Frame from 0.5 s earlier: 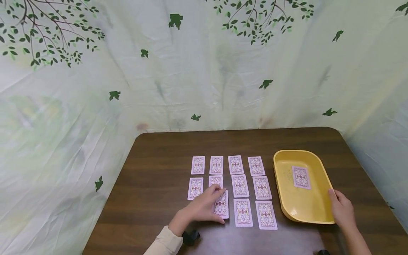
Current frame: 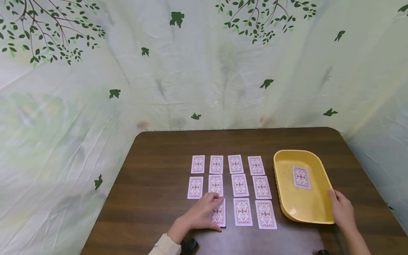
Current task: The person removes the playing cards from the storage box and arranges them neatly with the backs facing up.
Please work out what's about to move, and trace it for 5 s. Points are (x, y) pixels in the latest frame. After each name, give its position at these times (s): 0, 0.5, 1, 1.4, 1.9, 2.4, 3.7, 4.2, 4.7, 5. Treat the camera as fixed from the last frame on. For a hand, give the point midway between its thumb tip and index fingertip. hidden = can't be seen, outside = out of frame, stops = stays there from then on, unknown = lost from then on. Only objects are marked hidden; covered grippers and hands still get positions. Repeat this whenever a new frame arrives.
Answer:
pink-backed playing card: (301, 178) (301, 178) (301, 178) (301, 178) (301, 178) (301, 178) (301, 178) (308, 180) stops
left hand: (217, 213) (217, 215) (213, 215) (213, 215) (213, 214) (221, 204) (298, 181) (304, 182) (301, 184) (298, 179)

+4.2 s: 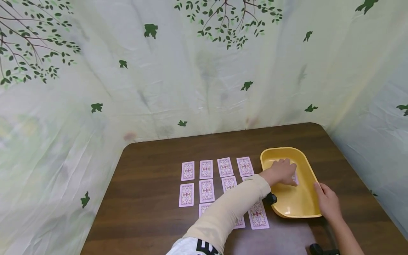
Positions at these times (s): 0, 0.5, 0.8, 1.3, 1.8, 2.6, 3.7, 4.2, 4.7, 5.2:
pink-backed playing card: (292, 176) (293, 176) (292, 175) (291, 178) (294, 181) (294, 170) (196, 198) (186, 215) (185, 217) hidden
left hand: (289, 178) (287, 180) (284, 176) (284, 177) (288, 179) (290, 172) (192, 202) (181, 217) (181, 219) unknown

